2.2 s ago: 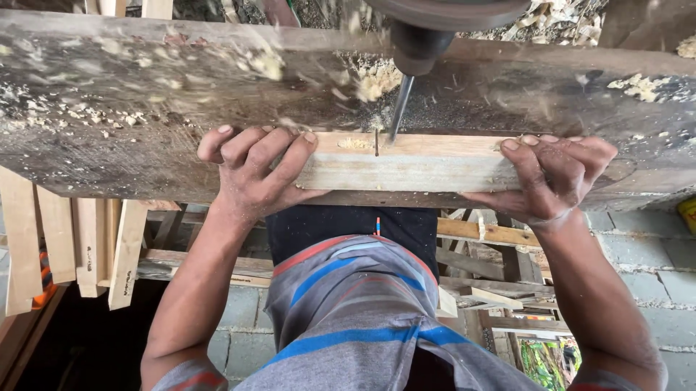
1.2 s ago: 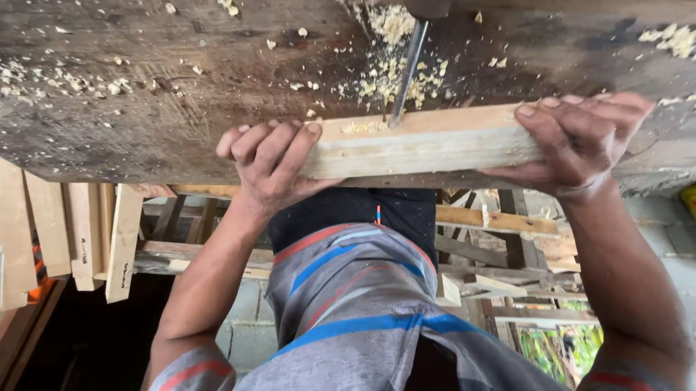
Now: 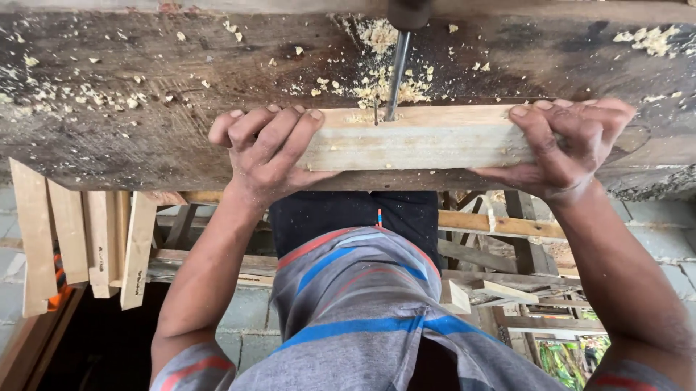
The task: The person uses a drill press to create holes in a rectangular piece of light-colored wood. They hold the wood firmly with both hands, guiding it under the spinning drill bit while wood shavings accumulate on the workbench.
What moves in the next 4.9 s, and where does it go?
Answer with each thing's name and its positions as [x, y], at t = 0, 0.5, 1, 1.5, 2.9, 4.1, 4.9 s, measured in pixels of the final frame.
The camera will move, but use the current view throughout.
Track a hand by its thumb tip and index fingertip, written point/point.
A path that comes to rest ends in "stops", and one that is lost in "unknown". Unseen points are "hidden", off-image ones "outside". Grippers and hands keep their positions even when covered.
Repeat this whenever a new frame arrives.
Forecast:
light-colored rectangular wood piece: [419, 139] [417, 134] [411, 132] [426, 131] [432, 131] [458, 132] [414, 135]
left hand: [345, 172]/[318, 116] [341, 168]/[313, 112] [341, 163]/[311, 111] [354, 153]/[321, 108] [355, 155]/[329, 104] [379, 161]/[352, 107] [345, 167]/[310, 111]
right hand: [470, 169]/[515, 112] [471, 166]/[513, 111] [465, 161]/[514, 105] [477, 168]/[525, 110] [483, 163]/[532, 105] [505, 169]/[554, 107] [469, 169]/[516, 103]

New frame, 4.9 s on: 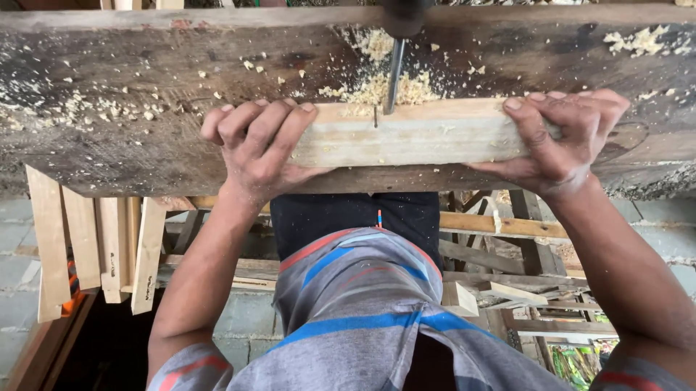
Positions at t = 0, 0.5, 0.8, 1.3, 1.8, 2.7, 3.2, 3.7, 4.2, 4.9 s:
light-colored rectangular wood piece: [411, 134] [414, 202] [403, 243] outside outside outside [383, 260] [423, 250] [458, 227] [321, 207]
left hand: [344, 166]/[309, 112] [339, 210]/[324, 209] [321, 234]/[300, 256] outside outside outside [360, 279]/[338, 252] [393, 280]/[378, 232] [293, 251]/[303, 193] [305, 230]/[274, 184]
right hand: [467, 167]/[511, 101] [464, 218]/[528, 182] [512, 231]/[524, 225] outside outside outside [367, 283]/[335, 273] [478, 276]/[511, 235] [506, 243]/[544, 232] [393, 232]/[419, 182]

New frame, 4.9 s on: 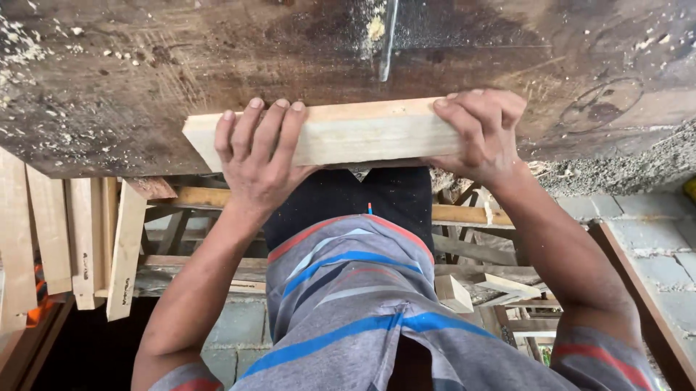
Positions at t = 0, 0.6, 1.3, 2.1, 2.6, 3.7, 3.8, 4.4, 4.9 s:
light-colored rectangular wood piece: [346, 134] [335, 103] [336, 91] [337, 76] [325, 97] [339, 82] [340, 83] [324, 81] [336, 82]
left hand: [331, 155]/[299, 106] [322, 126]/[290, 71] [319, 106]/[288, 58] [315, 85]/[283, 42] [312, 115]/[284, 61] [323, 100]/[287, 41] [321, 102]/[288, 43] [308, 96]/[270, 44] [311, 113]/[277, 46]
right hand: [415, 163]/[443, 105] [411, 138]/[439, 78] [414, 127]/[444, 66] [419, 117]/[445, 52] [401, 143]/[437, 88] [409, 124]/[454, 63] [411, 128]/[452, 60] [406, 123]/[432, 51] [417, 123]/[449, 55]

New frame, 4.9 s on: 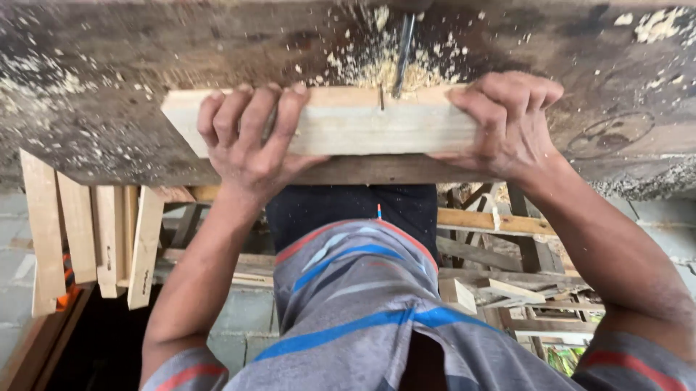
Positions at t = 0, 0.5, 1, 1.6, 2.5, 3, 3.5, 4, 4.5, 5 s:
light-colored rectangular wood piece: [353, 122] [339, 119] [343, 119] [351, 129] [364, 126] [370, 121] [369, 117] [369, 114] [359, 115] [362, 111]
left hand: [329, 159]/[299, 92] [319, 154]/[287, 86] [326, 153]/[290, 87] [333, 162]/[299, 100] [348, 143]/[320, 99] [350, 138]/[320, 94] [349, 130]/[318, 84] [349, 124]/[318, 79] [346, 138]/[317, 83] [347, 128]/[314, 76]
right hand: [430, 156]/[465, 94] [412, 154]/[452, 94] [419, 158]/[454, 94] [418, 162]/[456, 103] [442, 166]/[466, 106] [437, 160]/[466, 104] [435, 156]/[468, 97] [440, 150]/[472, 93] [433, 153]/[470, 97] [433, 149]/[474, 91]

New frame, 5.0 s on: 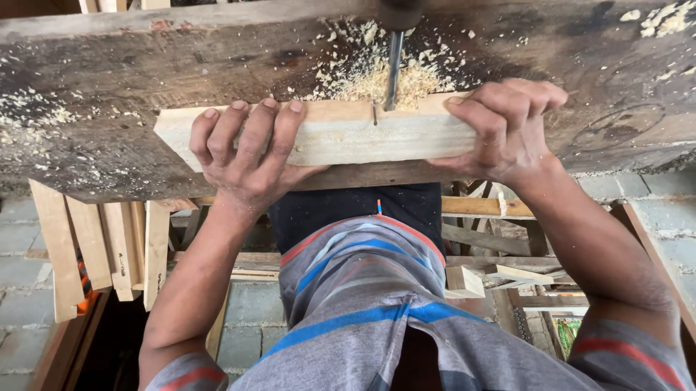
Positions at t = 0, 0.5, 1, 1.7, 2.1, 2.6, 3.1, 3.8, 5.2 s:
light-colored rectangular wood piece: [348, 134] [344, 137] [328, 141] [338, 140] [342, 142] [356, 145] [366, 154] [368, 145] [368, 147]
left hand: [333, 155]/[295, 106] [329, 165]/[294, 107] [312, 170]/[273, 114] [322, 176]/[280, 117] [328, 179]/[285, 117] [337, 184]/[300, 123] [352, 182]/[321, 132] [350, 161]/[318, 121] [347, 180]/[315, 126]
right hand: [425, 165]/[464, 104] [426, 169]/[455, 105] [404, 170]/[435, 107] [416, 169]/[448, 106] [415, 164]/[446, 104] [431, 173]/[467, 108] [441, 180]/[467, 125] [439, 173]/[466, 116] [442, 173]/[474, 109]

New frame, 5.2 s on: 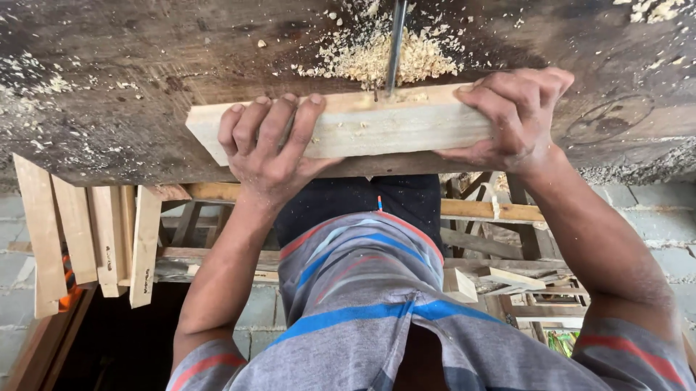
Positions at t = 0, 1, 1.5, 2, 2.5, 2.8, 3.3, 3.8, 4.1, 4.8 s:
light-colored rectangular wood piece: [367, 124] [370, 110] [345, 124] [350, 113] [349, 112] [349, 116] [358, 109] [331, 106] [331, 107] [347, 107]
left hand: [346, 154]/[316, 99] [346, 137]/[313, 83] [336, 158]/[316, 91] [333, 145]/[304, 78] [335, 145]/[304, 80] [332, 147]/[309, 85] [343, 131]/[314, 74] [318, 131]/[278, 80] [320, 132]/[277, 82] [336, 129]/[294, 79]
right hand: [438, 155]/[470, 91] [442, 141]/[468, 75] [419, 161]/[453, 111] [426, 146]/[449, 81] [425, 147]/[454, 84] [420, 158]/[452, 98] [432, 150]/[458, 81] [404, 143]/[428, 75] [409, 142]/[430, 74] [410, 141]/[443, 72]

